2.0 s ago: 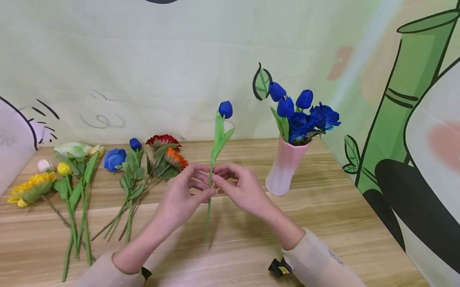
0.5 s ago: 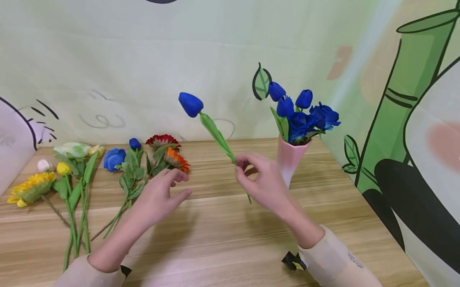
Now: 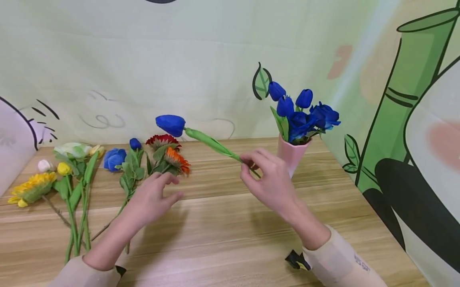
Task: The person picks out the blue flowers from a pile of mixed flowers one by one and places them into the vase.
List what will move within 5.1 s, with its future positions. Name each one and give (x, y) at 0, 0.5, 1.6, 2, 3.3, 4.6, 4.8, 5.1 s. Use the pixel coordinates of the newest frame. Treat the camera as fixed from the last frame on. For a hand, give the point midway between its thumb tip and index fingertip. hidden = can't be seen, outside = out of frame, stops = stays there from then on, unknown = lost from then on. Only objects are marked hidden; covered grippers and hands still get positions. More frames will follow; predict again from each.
blue tulip with green leaves: (202, 138) (189, 150) (192, 153) (212, 121) (262, 95) (269, 107) (267, 105) (284, 111)
right hand: (239, 162) (239, 158) (244, 146) (257, 130) (279, 124) (283, 133) (282, 133) (284, 125)

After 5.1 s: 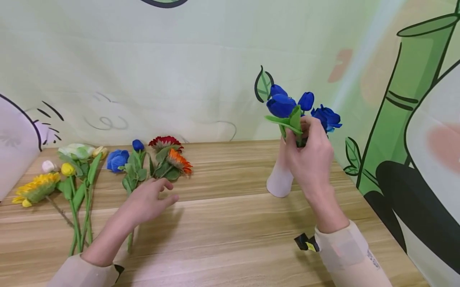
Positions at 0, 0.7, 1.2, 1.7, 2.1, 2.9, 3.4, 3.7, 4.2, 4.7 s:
blue tulip with green leaves: (286, 114) (285, 123) (290, 122) (283, 125) (282, 127) (281, 129) (282, 129) (287, 129) stops
left hand: (179, 188) (180, 188) (179, 189) (180, 189) (179, 189) (177, 188) (168, 184) (165, 184) (162, 182) (153, 179)
right hand: (286, 127) (284, 134) (288, 134) (284, 138) (285, 140) (286, 143) (286, 143) (288, 141) (277, 151) (250, 168)

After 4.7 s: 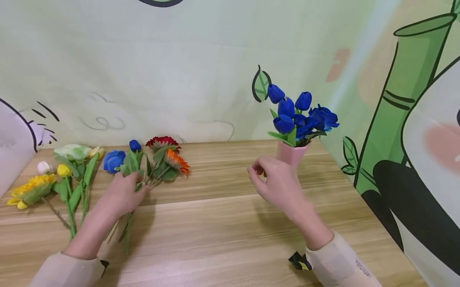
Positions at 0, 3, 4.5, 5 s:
light blue rose: (119, 167) hidden (136, 161) (144, 157)
right hand: (248, 168) (243, 186) stops

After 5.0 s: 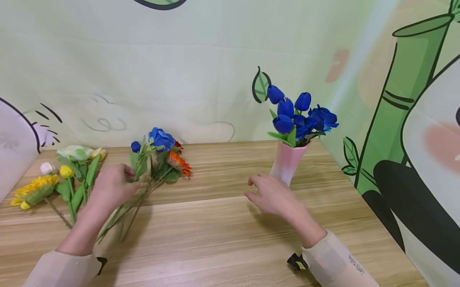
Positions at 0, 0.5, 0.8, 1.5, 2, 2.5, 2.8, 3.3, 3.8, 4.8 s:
light blue rose: (145, 158) (157, 155) (167, 156) (195, 159) (206, 160) (208, 161) (205, 161) (205, 159) (206, 156) (212, 138)
left hand: (142, 178) (156, 173) (166, 172) (192, 174) (203, 175) (206, 173) (205, 170) (206, 170) (206, 170) (186, 173)
right hand: (244, 186) (240, 185) (236, 184) (222, 191) (208, 194) (207, 196) (208, 193) (209, 187) (215, 184) (239, 165)

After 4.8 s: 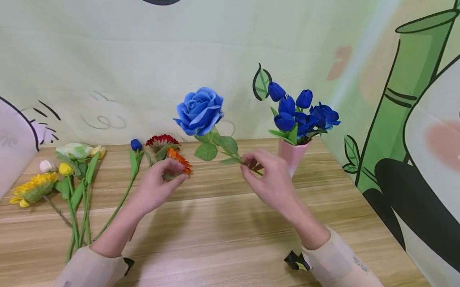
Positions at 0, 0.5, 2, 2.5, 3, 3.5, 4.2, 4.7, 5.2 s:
light blue rose: (213, 136) (210, 138) (228, 131) (268, 97) (291, 103) (289, 114) (281, 114) (284, 113) (280, 117)
left hand: (186, 171) (177, 177) (174, 181) stops
right hand: (240, 163) (244, 160) (261, 142) (274, 134) (282, 138) (281, 137) (285, 141) (281, 135) (284, 125)

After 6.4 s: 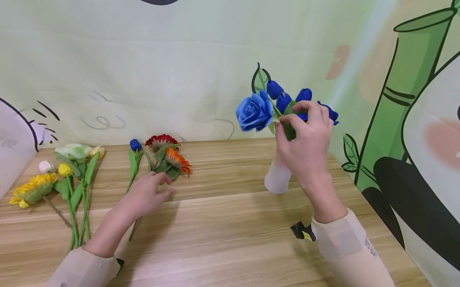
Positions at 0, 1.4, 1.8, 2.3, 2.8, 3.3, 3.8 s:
light blue rose: (260, 115) (265, 126) (269, 121) (267, 126) (275, 131) (278, 131) (274, 128)
right hand: (274, 123) (259, 132) (265, 130) (262, 134) (282, 135) (290, 146) (282, 142)

